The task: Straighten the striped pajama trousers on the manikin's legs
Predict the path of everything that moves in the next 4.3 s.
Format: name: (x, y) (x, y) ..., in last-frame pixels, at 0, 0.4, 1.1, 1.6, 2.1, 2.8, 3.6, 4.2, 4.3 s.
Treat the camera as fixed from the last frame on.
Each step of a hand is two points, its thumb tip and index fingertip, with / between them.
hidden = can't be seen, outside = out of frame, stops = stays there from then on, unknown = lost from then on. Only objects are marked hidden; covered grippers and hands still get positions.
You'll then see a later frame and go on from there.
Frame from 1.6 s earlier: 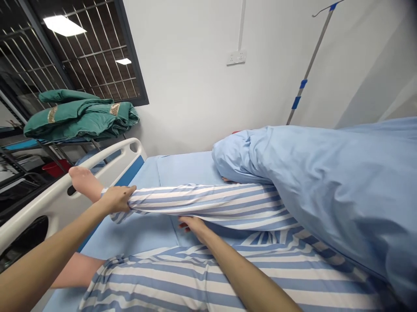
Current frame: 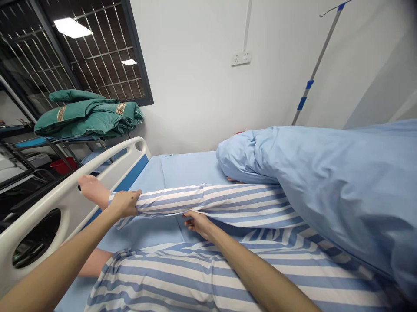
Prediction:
manikin leg in striped pajama trousers: (195, 198) (215, 167) (213, 172) (196, 202) (200, 183) (217, 172) (198, 204) (200, 211) (200, 211)
left hand: (137, 210)/(140, 200) (175, 207)/(169, 198) (174, 211)/(169, 201) (135, 212)/(138, 200) (145, 206)/(145, 194) (182, 213)/(176, 205) (139, 213)/(141, 204) (141, 225)/(145, 212) (140, 225)/(144, 211)
right hand: (186, 213)/(185, 215) (209, 188)/(210, 189) (205, 195)/(207, 201) (185, 221)/(185, 227) (191, 204)/(189, 205) (208, 193)/(209, 194) (189, 229)/(192, 232) (194, 238)/(195, 236) (194, 239)/(194, 236)

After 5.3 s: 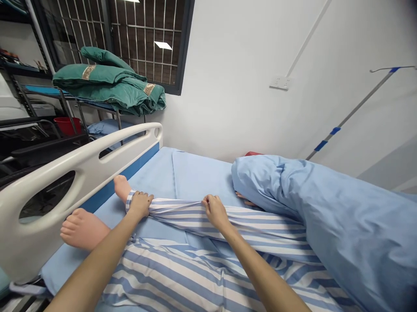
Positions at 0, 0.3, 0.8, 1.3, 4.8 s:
manikin leg in striped pajama trousers: (199, 216) (199, 217) (215, 240) stops
manikin leg in striped pajama trousers: (202, 277) (202, 277) (211, 296) (209, 291) (251, 262)
left hand: (146, 209)/(152, 199) (146, 210)/(151, 197) (148, 289)/(162, 246) (117, 268)/(136, 245) (183, 281)/(188, 245)
right hand: (205, 199)/(204, 203) (206, 228)/(203, 232) (64, 226)/(64, 243) (58, 227)/(60, 238) outside

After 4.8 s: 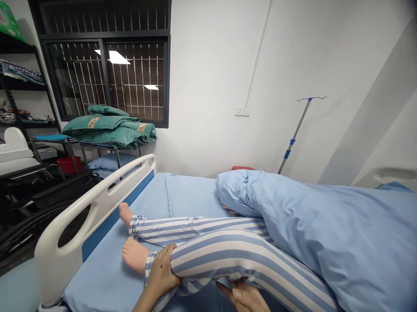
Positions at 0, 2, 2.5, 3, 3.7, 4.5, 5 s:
manikin leg in striped pajama trousers: (225, 253) (217, 253) (219, 255) (202, 278) (192, 281) (188, 277) (176, 278)
left hand: (177, 274)/(179, 247) (163, 276)/(170, 243) (167, 278)/(173, 246) (136, 269)/(149, 247) (132, 269)/(145, 252) (142, 264)/(149, 255) unknown
right hand: (236, 285)/(230, 266) (236, 294)/(231, 278) (235, 290)/(230, 274) (139, 258)/(137, 244) (88, 243)/(92, 250) (114, 271)/(119, 248) (95, 270)/(108, 245)

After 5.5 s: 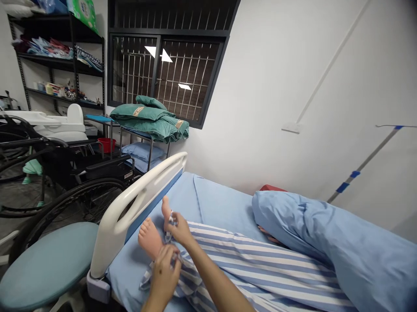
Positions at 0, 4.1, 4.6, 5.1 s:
manikin leg in striped pajama trousers: (225, 245) (241, 262) (235, 257) (236, 260)
left hand: (175, 259)/(180, 255) (177, 227)/(177, 232) (151, 220)/(154, 225) (150, 220)/(152, 226)
right hand: (167, 227)/(169, 216) (176, 235)/(174, 231) (182, 243)/(178, 235) (180, 242)/(176, 238)

